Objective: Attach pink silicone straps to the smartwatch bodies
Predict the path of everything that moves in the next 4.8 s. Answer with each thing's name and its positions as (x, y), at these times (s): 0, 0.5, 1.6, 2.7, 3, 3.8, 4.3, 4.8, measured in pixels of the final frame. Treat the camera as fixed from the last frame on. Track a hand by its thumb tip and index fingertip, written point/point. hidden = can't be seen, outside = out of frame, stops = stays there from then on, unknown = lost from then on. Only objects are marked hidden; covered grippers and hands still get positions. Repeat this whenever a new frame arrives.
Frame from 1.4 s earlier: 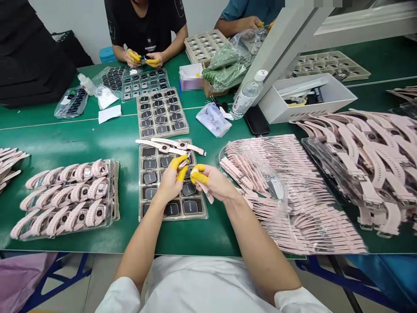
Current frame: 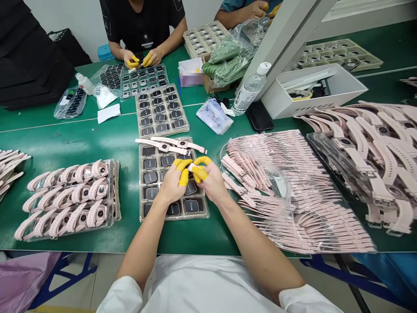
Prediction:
smartwatch body: (187, 169) (187, 168) (146, 159) (187, 168) (189, 171) (150, 157) (139, 146) (144, 150)
pink strap with holes: (195, 170) (195, 170) (171, 174) (196, 185) (183, 175) (162, 158) (145, 154) (128, 150)
pink strap with holes: hidden hidden hidden hidden hidden hidden (221, 178) (215, 167)
pink strap with buckle: hidden hidden (207, 178) (194, 172) (196, 177) hidden hidden hidden
left hand: (186, 171)/(193, 162) (186, 171)/(192, 163) (155, 152)/(149, 155) (186, 173)/(194, 159) (189, 174)/(195, 163) (147, 158)/(152, 155) (136, 148)/(139, 148) (170, 156)/(171, 155)
right hand: (190, 166)/(195, 164) (191, 167)/(196, 164) (195, 168)/(198, 178) (189, 167)/(194, 174) (188, 171)/(194, 176) (208, 168)/(208, 162) (226, 177)/(224, 175) (215, 168)/(214, 166)

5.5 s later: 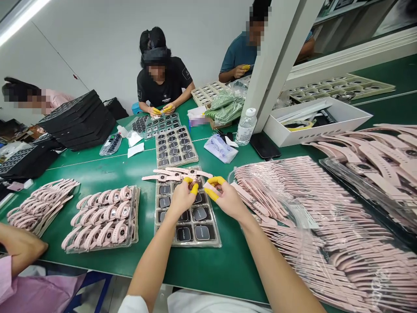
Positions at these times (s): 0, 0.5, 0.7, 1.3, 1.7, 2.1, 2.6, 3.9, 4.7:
smartwatch body: (192, 184) (194, 186) (193, 184) (198, 191) (199, 193) (199, 192) (199, 189) (200, 190) (179, 181)
pink strap with holes: (212, 188) (206, 193) (205, 197) (203, 197) (204, 200) (207, 199) (206, 192) (206, 192) (199, 200)
left hand: (196, 185)/(196, 184) (195, 191)/(195, 185) (193, 189)/(194, 181) (196, 198)/(204, 184) (197, 198)/(206, 187) (197, 195)/(206, 186) (199, 193)/(203, 182) (199, 191)/(203, 185) (186, 180)/(182, 176)
right hand: (204, 189)/(207, 184) (199, 190)/(204, 189) (200, 188)/(203, 190) (199, 194)/(202, 199) (199, 199)/(204, 203) (202, 194)/(203, 198) (202, 188)/(205, 187) (202, 187)/(205, 186) (202, 185)/(203, 191)

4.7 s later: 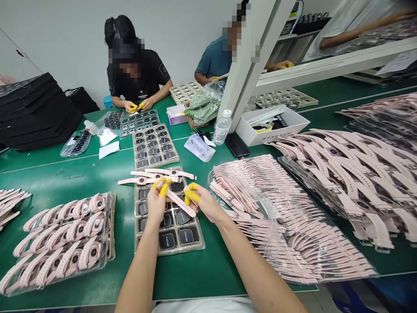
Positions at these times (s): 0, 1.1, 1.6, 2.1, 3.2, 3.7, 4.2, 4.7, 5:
smartwatch body: (160, 185) (180, 197) (182, 196) (179, 194) (167, 176) (165, 179) stops
smartwatch body: hidden hidden hidden hidden hidden hidden (155, 187) (162, 184) (177, 189)
pink strap with holes: (181, 203) (190, 214) (192, 211) (194, 211) (155, 176) (155, 176) (155, 176) hidden hidden
pink strap with holes: hidden hidden hidden hidden hidden (226, 173) (217, 175) (200, 195) (193, 202)
pink strap with buckle: (191, 198) (188, 201) (189, 198) (192, 196) (187, 185) (191, 186) (191, 186) hidden hidden
left hand: (168, 184)/(163, 179) (179, 198)/(187, 188) (181, 197)/(188, 187) (181, 195)/(188, 188) (160, 181)/(163, 181) (161, 190)/(159, 189) (160, 191)/(160, 188) (171, 180)/(167, 180) (178, 191)/(179, 183)
right hand: (184, 189)/(185, 194) (182, 199)/(185, 202) (185, 194)/(189, 199) (183, 192)/(187, 198) (193, 184)/(192, 183) (215, 184)/(217, 178) (215, 179)/(215, 173) (191, 185)/(196, 181) (185, 191)/(186, 194)

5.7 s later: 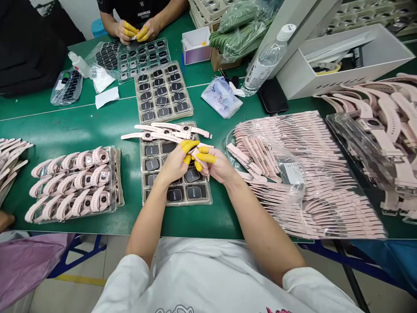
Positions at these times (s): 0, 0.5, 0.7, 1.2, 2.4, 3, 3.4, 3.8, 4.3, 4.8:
smartwatch body: (192, 150) (194, 149) (194, 147) (193, 148) (193, 143) (153, 140) (192, 146) (193, 148) stops
pink strap with holes: (201, 160) (205, 157) (207, 160) (207, 160) (208, 157) (178, 149) (204, 169) stops
pink strap with buckle: hidden hidden hidden hidden hidden (200, 163) (200, 151) (199, 153) (201, 153) (204, 153)
left hand: (189, 154)/(200, 143) (191, 154)/(199, 141) (193, 152)/(198, 141) (195, 153)/(198, 148) (193, 150)/(195, 139) (161, 134)/(154, 138) (193, 150)/(196, 139) (189, 153)/(201, 142) (193, 153)/(203, 142) (193, 153)/(201, 144)
right hand: (195, 155)/(197, 159) (199, 149)/(201, 148) (201, 146)/(201, 144) (198, 146)/(201, 144) (202, 144)/(200, 143) (191, 158)/(191, 167) (195, 151)/(198, 152) (193, 153)/(197, 156) (197, 148)/(202, 155) (198, 150)/(203, 157)

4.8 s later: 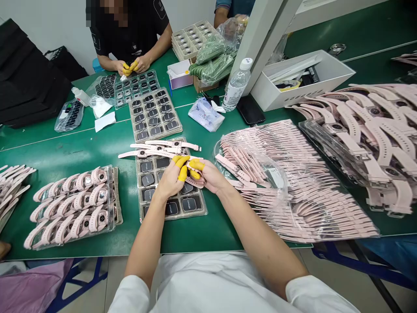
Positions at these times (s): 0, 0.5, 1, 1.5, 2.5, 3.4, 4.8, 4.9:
smartwatch body: (185, 164) (185, 164) (168, 158) (161, 161) stops
smartwatch body: hidden hidden hidden hidden (138, 170) (185, 162) stops
pink strap with holes: (194, 182) (197, 183) (156, 159) (147, 160) (142, 159) stops
pink strap with holes: hidden hidden hidden hidden (212, 151) (194, 170) stops
pink strap with buckle: (193, 167) (194, 167) (184, 159) (177, 160) (180, 161) hidden hidden hidden
left hand: (184, 167)/(191, 158) (188, 169)/(190, 154) (150, 164)/(154, 162) (150, 159)/(150, 159) (142, 168)/(141, 168) (184, 166)/(194, 154) stops
right hand: (187, 165)/(193, 170) (188, 161)/(191, 167) (185, 163)/(183, 162) (186, 162)/(185, 160) (212, 155)/(210, 148) (188, 166)/(191, 172) (191, 162)/(194, 169) (191, 162)/(194, 169)

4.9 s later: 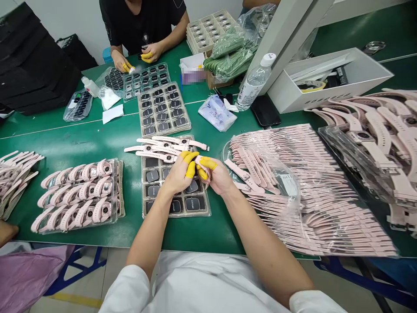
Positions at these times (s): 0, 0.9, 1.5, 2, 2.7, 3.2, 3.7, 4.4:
smartwatch body: (194, 161) (192, 162) (192, 162) (187, 158) (153, 152) (154, 152) (178, 155) (191, 159)
pink strap with holes: (204, 169) (207, 174) (200, 166) (208, 177) (180, 161) (179, 165) (197, 178) (201, 176)
pink strap with buckle: hidden hidden hidden hidden (199, 170) (196, 173) (204, 157) (198, 162)
left hand: (194, 163)/(200, 153) (194, 165)/(198, 161) (194, 165)/(199, 160) (194, 160)/(190, 157) (161, 147)/(155, 149) (164, 147)/(157, 150) (185, 150)/(181, 148) (189, 164)/(197, 151)
right hand: (198, 160)/(201, 168) (196, 162)/(199, 162) (195, 160)/(200, 158) (199, 155)/(195, 166) (192, 164)/(190, 173) (189, 165)/(188, 179) (204, 153)/(205, 158) (193, 164)/(195, 166)

